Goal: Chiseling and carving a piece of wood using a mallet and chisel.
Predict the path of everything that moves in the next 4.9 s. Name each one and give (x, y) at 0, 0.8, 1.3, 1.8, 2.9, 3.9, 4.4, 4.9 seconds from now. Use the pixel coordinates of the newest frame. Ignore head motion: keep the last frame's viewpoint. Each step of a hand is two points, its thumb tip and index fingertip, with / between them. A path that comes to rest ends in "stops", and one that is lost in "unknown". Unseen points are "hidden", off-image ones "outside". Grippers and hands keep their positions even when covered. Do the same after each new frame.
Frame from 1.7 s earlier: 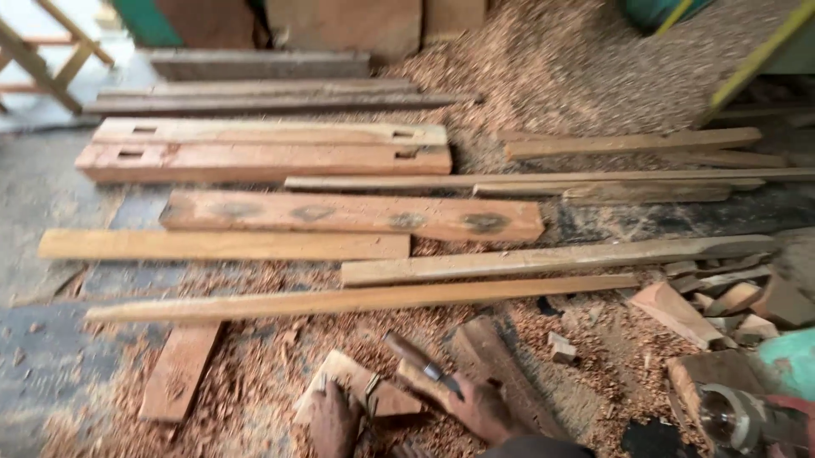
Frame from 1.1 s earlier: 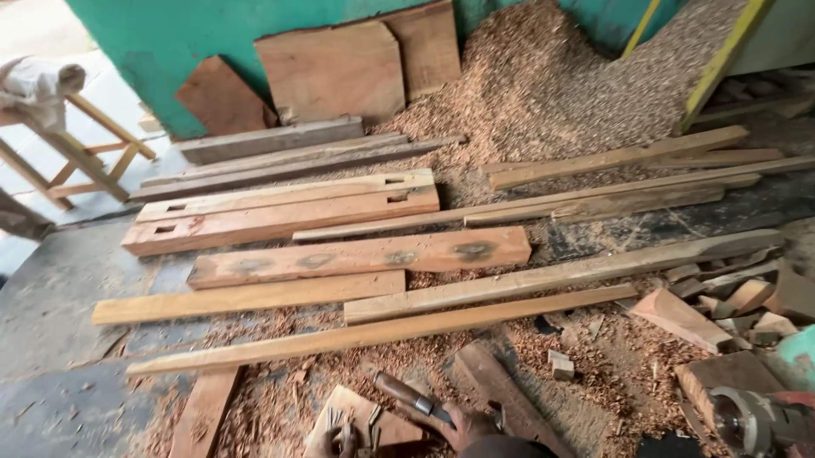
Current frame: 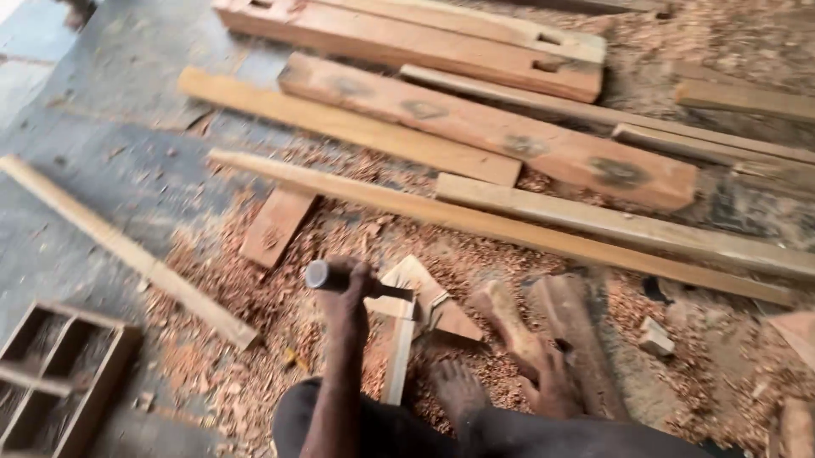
wood-handled chisel: (357, 281) (384, 286) (395, 281) hidden (387, 279) (384, 269) (400, 289) (388, 291)
club-shaped wooden mallet: (520, 337) (517, 334) (451, 239) (432, 303) (484, 212) (473, 243) (562, 191) (435, 272)
left hand: (364, 266)/(356, 266) (418, 283)/(404, 282) (424, 285)/(413, 278) (416, 298)/(411, 286) (422, 274)/(409, 271) (423, 265)/(407, 261) (435, 285)/(417, 276) (420, 320)/(425, 325)
right hand: (508, 440)/(525, 396) (518, 361)/(543, 332) (471, 298)/(471, 262) (457, 328)/(448, 271) (490, 290)/(514, 216) (490, 282)/(468, 265) (554, 275)/(524, 250) (481, 335)/(484, 262)

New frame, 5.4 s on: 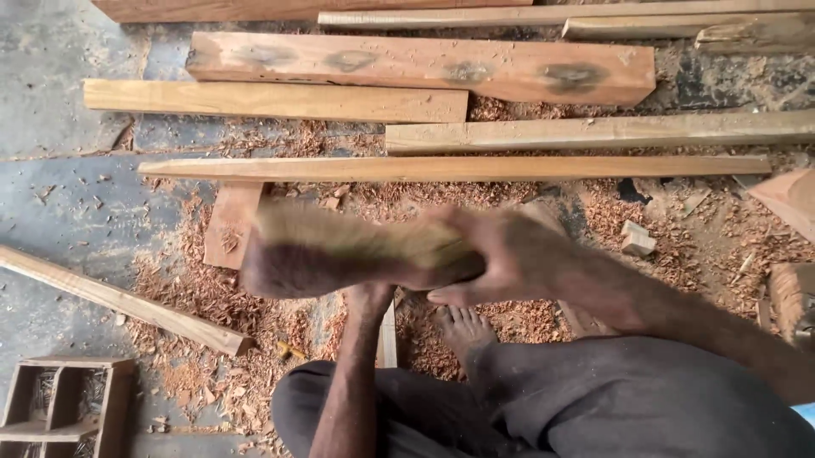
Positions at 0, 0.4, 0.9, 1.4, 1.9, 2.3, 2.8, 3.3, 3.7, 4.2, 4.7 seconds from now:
wood-handled chisel: (341, 259) (333, 262) (395, 267) (570, 249) (554, 255) (558, 254) (565, 257) (561, 246) (526, 236) (450, 250) (334, 249)
club-shaped wooden mallet: (376, 254) (495, 260) (479, 272) stops
left hand: (424, 263)/(414, 256) (298, 239)/(302, 243) (390, 268)/(391, 258) (401, 293)/(380, 302) (403, 298)/(371, 301) (403, 285)/(372, 272) (355, 270)/(350, 272) (400, 299)/(372, 303) (392, 307)/(382, 310) (405, 310)/(366, 302) (353, 229)/(342, 229)
right hand: (446, 300)/(429, 225) (488, 272)/(507, 232) (440, 295)/(434, 281) (572, 275)/(581, 274) (557, 277)/(569, 266) (562, 280)/(576, 266) (568, 281)/(583, 269) (566, 271)/(578, 260) (537, 263)/(539, 252) (470, 271)/(468, 248) (442, 267)/(445, 227)

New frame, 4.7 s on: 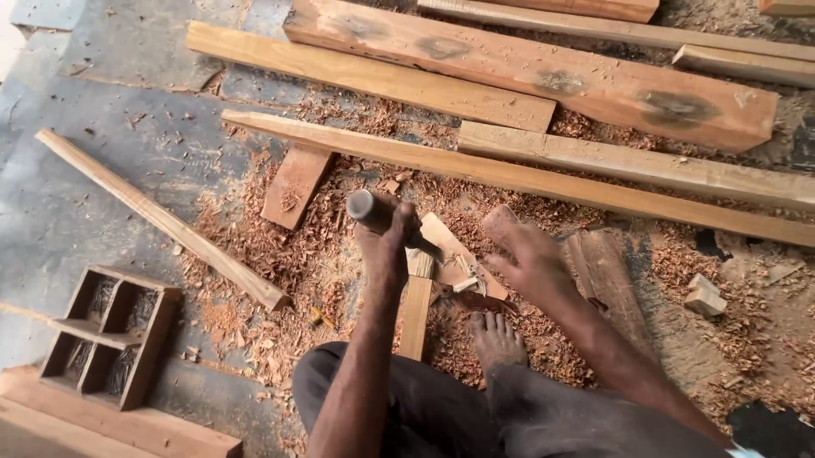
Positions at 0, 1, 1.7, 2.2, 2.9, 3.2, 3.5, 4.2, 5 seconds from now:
wood-handled chisel: (388, 221) (407, 231) (397, 225) (388, 220) (410, 236) (416, 228) (422, 218) (411, 224) (397, 231)
club-shaped wooden mallet: (512, 238) (430, 178) (425, 224) (448, 196) (452, 192) (442, 219) (493, 144) (444, 240) (489, 220)
left hand: (410, 206)/(399, 204) (436, 229)/(430, 222) (447, 238)/(435, 227) (429, 213)/(419, 207) (444, 231)/(435, 226) (428, 218)/(414, 206) (457, 223)/(443, 218) (440, 247)/(434, 238) (407, 212)/(404, 213)
right hand: (488, 263)/(499, 224) (473, 242)/(480, 185) (458, 277)/(457, 198) (478, 260)/(486, 183) (494, 270)/(503, 191) (475, 275)/(482, 202) (517, 253)/(537, 168) (482, 286)/(483, 213) (502, 277)/(518, 226)

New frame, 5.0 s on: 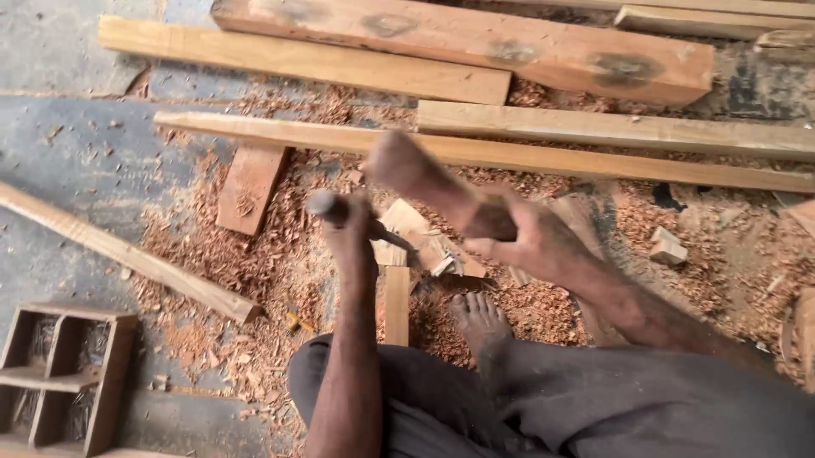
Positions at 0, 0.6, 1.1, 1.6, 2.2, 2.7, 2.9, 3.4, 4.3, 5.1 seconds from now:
wood-handled chisel: (357, 221) (402, 226) (469, 228) (464, 213) (465, 209) (466, 211) (467, 209) (350, 219) (398, 256) (396, 223)
club-shaped wooden mallet: (452, 197) (481, 196) (481, 196) (481, 196) (481, 196) (481, 196) (481, 196) (481, 196) (535, 220) (447, 116)
wooden batten with tenon end: (397, 303) (397, 303) (402, 319) (412, 306) (414, 305) (410, 314) stops
left hand: (365, 200)/(361, 201) (391, 224)/(393, 220) (409, 304)/(396, 306) (434, 289)/(401, 290) (431, 292)/(396, 286) (429, 291)/(397, 298) (420, 284)/(397, 292) (366, 205)/(357, 205) (433, 230)/(409, 226) (430, 214)/(410, 215)
right hand: (474, 255)/(482, 200) (447, 261)/(439, 249) (493, 244)/(493, 205) (487, 232)/(488, 194) (485, 228)/(488, 199) (485, 230)/(487, 203) (483, 231)/(485, 209) (452, 237)/(452, 209) (517, 229)/(530, 185) (457, 210)/(449, 206)

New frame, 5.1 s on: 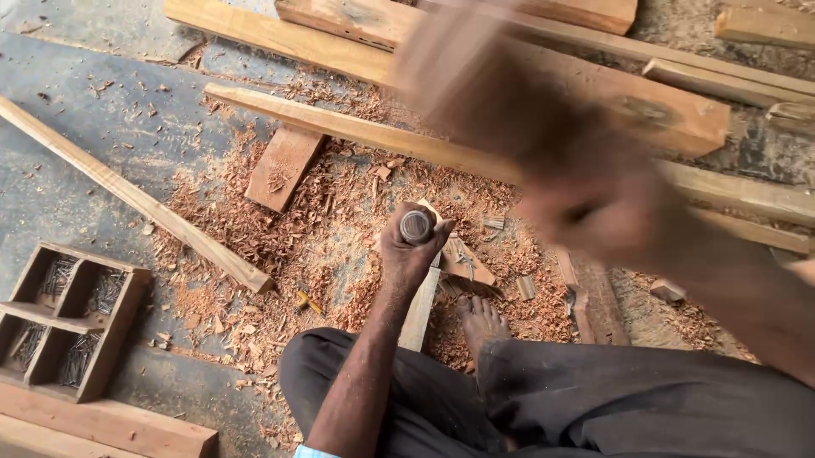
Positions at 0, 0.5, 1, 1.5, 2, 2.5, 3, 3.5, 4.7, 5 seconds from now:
wood-handled chisel: (416, 228) (419, 223) (422, 217) (424, 220) (429, 239) (418, 231) (405, 223) (425, 233) (398, 230) (392, 229)
club-shaped wooden mallet: (528, 127) (477, 224) (551, 139) (574, 138) (474, 182) (477, 237) (537, 149) (542, 150) (468, 238) (534, 202)
left hand: (450, 225)/(431, 222) (453, 231)/(446, 220) (455, 217)/(435, 216) (460, 222)/(437, 222) (458, 241)/(449, 225) (455, 235)/(448, 218) (438, 217)/(424, 215) (462, 234)/(442, 228) (467, 230)/(459, 221) (426, 218)/(414, 218)
right hand: (510, 211)/(509, 204) (473, 252)/(442, 194) (535, 204)/(591, 97) (534, 206)/(588, 106) (478, 239)/(472, 174) (470, 264)/(440, 201) (529, 203)/(558, 95) (535, 208)/(566, 86) (481, 277)/(464, 199) (529, 243)/(537, 173)

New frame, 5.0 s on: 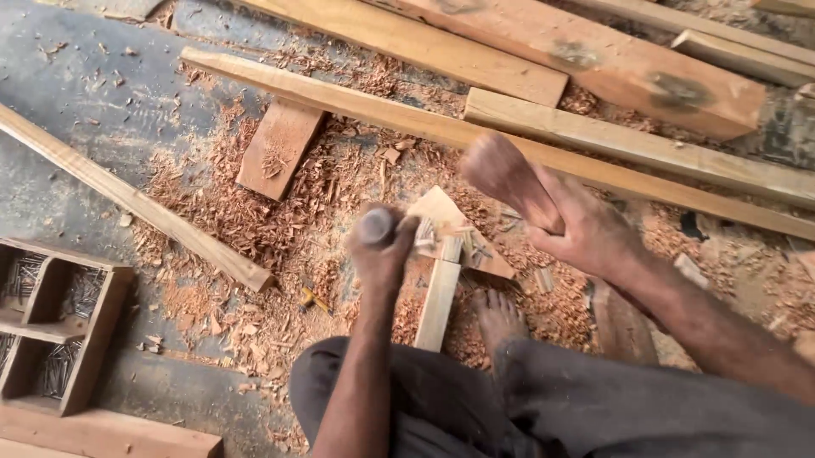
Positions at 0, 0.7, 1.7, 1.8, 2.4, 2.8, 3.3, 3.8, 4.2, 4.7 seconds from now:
wood-handled chisel: (379, 229) (472, 234) (489, 218) (481, 218) (405, 216) (420, 204) (478, 205) (489, 212) (478, 213) (477, 211)
club-shaped wooden mallet: (535, 197) (527, 224) (527, 224) (527, 224) (527, 224) (523, 242) (563, 227) (644, 235) (709, 242) (723, 246)
wooden batten with tenon end: (438, 299) (438, 299) (406, 302) (409, 306) (414, 312) stops
left hand: (417, 215)/(403, 215) (431, 248)/(416, 244) (410, 279)/(385, 276) (401, 280)/(384, 276) (432, 190)/(420, 201) (463, 213)/(444, 211) (512, 224)/(494, 211) (519, 235)/(504, 218) (513, 236)/(494, 220) (512, 236)/(492, 221)
right hand: (528, 240)/(538, 164) (496, 264)/(486, 249) (507, 243)/(491, 235) (499, 237)/(481, 240) (457, 254)/(459, 286) (517, 276)/(534, 225) (550, 236)/(561, 206) unknown

